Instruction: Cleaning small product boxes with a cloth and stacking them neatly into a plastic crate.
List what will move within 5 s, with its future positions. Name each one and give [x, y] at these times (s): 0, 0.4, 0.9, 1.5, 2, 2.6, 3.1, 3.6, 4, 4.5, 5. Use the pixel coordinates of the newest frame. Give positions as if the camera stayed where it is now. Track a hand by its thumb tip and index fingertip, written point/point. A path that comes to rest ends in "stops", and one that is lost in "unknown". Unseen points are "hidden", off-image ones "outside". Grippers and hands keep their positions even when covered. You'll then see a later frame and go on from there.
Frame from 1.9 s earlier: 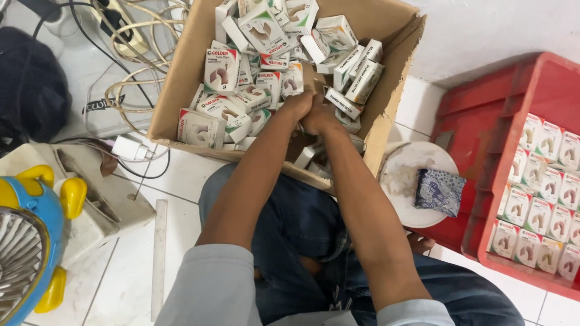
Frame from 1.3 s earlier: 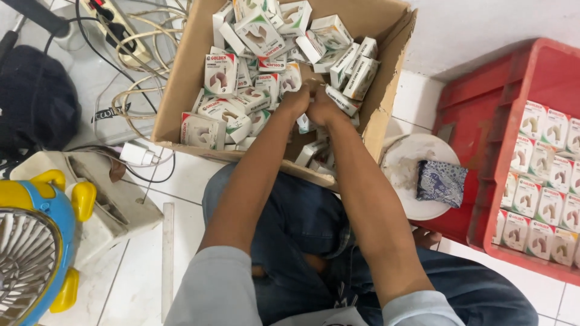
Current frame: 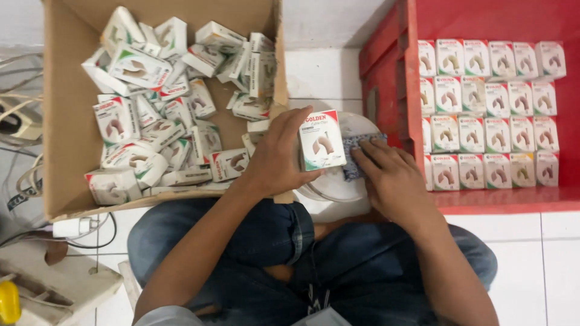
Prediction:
blue patterned cloth: [361, 152] [345, 164] [339, 179] [342, 151] [371, 176] [361, 148] [346, 143] [360, 152] [362, 159] [364, 167] [364, 167]
small white Golden product box: [322, 140] [343, 154] [342, 158] [340, 162] [344, 158] [354, 162] [343, 164] [329, 148] [382, 151] [554, 82] [510, 94]
left hand: [323, 171]/[310, 109] [332, 191]/[340, 119] [332, 182]/[337, 119] [335, 192]/[339, 121] [342, 190]/[340, 120] [359, 190]/[367, 124] [347, 191]/[355, 119] [337, 176]/[325, 113] [397, 179]/[380, 121] [518, 113]/[577, 48] [493, 110]/[519, 72]
right hand: [369, 178]/[355, 152] [359, 180]/[341, 166] [355, 183]/[334, 176] [353, 167]/[337, 156] [384, 195]/[377, 183] [374, 163]/[355, 147] [355, 156]/[340, 148] [380, 172]/[365, 155] [394, 170]/[404, 145] [571, 89]/outside [520, 104]/[517, 93]

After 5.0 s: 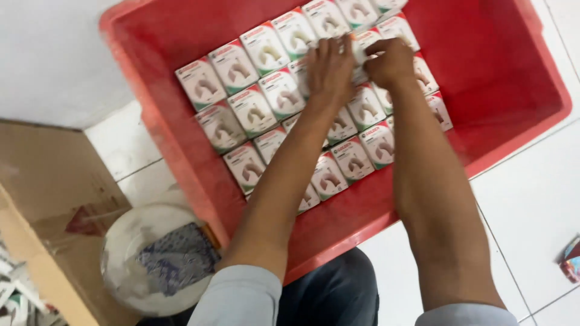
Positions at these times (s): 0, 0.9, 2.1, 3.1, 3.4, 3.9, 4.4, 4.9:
blue patterned cloth: [179, 258] [179, 258] [179, 258] [179, 258] [179, 258] [168, 267] [130, 274] [140, 286]
small white Golden product box: [356, 59] [344, 67] stops
small white Golden product box: outside outside outside outside [20, 295] [141, 282] [140, 286] [143, 275]
left hand: [347, 85]/[347, 34] [99, 161]/[47, 86] outside outside outside [135, 322]/[77, 271] [148, 313]/[62, 274] [146, 309]/[69, 277]

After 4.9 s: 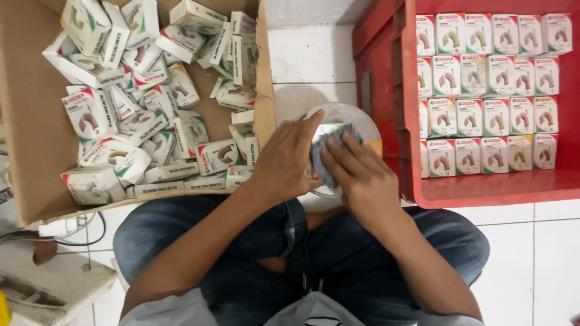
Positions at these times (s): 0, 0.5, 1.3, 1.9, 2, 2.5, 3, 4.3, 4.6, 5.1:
blue patterned cloth: [332, 154] [345, 134] [379, 161] [328, 164] [328, 162] [357, 151] [364, 158] stops
small white Golden product box: [326, 149] [330, 152] [334, 144] [333, 138] [333, 141] [325, 142] [466, 111] [534, 71] [528, 77] [528, 77]
left hand: [318, 176]/[323, 113] [341, 187]/[317, 109] [325, 176]/[330, 142] [322, 169]/[329, 106] [321, 173]/[330, 110] [321, 173]/[317, 102] [411, 173]/[421, 108] [485, 108]/[520, 79] [545, 75]/outside [240, 93]/[210, 42]
right hand: [342, 168]/[322, 153] [365, 148]/[350, 122] [395, 170]/[376, 151] [340, 170]/[320, 165] [340, 170]/[320, 165] [365, 177]/[352, 154] [489, 141]/[499, 127] [553, 82]/[577, 58] outside [419, 109]/[416, 93]

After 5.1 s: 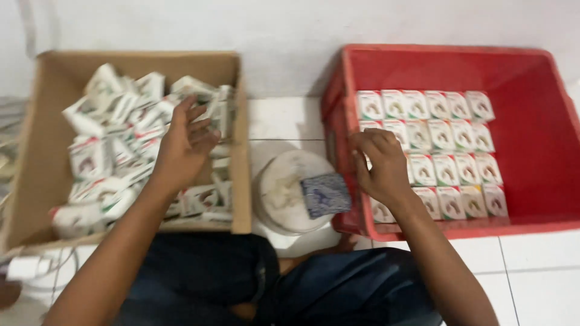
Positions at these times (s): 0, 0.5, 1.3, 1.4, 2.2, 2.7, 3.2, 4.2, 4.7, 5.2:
blue patterned cloth: [325, 195] [325, 195] [325, 195] [325, 195] [325, 195] [325, 197] [328, 193] [292, 178] stops
small white Golden product box: [90, 159] [90, 159] [94, 140] [109, 143] [239, 143] [290, 177] [290, 183] [284, 192] stops
left hand: [218, 136]/[198, 100] [155, 146]/[146, 144] [80, 140]/[60, 140] [84, 144]/[66, 136] [218, 145]/[215, 129] [269, 188]/[274, 176] [280, 208]/[288, 161] [278, 216]/[286, 159] stops
right hand: [358, 150]/[353, 137] [170, 149]/[164, 140] [94, 167]/[103, 148] [99, 156]/[114, 138] [240, 143]/[235, 115] [329, 210]/[320, 188] [345, 207]/[323, 188] [293, 188]/[278, 180] stops

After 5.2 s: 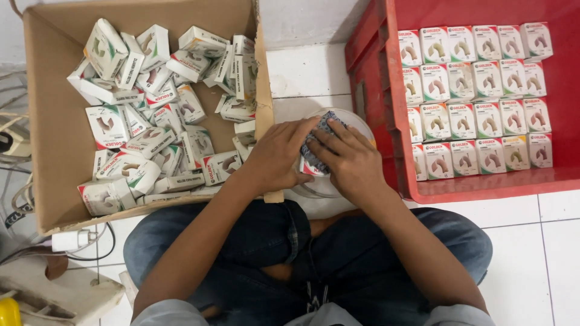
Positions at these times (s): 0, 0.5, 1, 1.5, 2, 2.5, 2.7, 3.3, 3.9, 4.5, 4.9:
blue patterned cloth: [321, 141] [320, 143] [323, 139] [368, 133] [359, 154] [332, 138] [332, 148] [348, 180] [374, 139] stops
small white Golden product box: [314, 153] [314, 154] [319, 153] [325, 143] [331, 148] [323, 155] [321, 154] [331, 155] [347, 142] [575, 76] [561, 79]
left hand: [311, 182]/[319, 119] [311, 183]/[320, 119] [315, 183]/[320, 118] [319, 151]/[307, 121] [312, 170]/[323, 152] [322, 181]/[321, 124] [320, 180]/[320, 123] [319, 182]/[337, 123] [358, 168]/[340, 120] [545, 95]/[540, 68] [485, 106]/[509, 83]
right hand: [329, 154]/[309, 144] [329, 154]/[308, 144] [345, 147]/[322, 133] [362, 143]/[368, 122] [379, 158]/[362, 142] [340, 150]/[321, 142] [345, 158]/[324, 152] [383, 185]/[342, 177] [369, 163]/[370, 137] outside [571, 87]/outside

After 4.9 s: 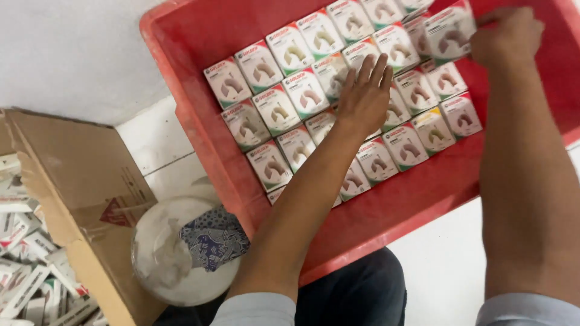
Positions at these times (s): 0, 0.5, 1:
small white Golden product box: [450, 33] [431, 32] [419, 35]
left hand: [370, 102]/[387, 65] [355, 102]/[375, 66] [315, 81]/[336, 13]
right hand: [464, 40]/[475, 25] [425, 37]/[433, 33] [416, 28]/[421, 17]

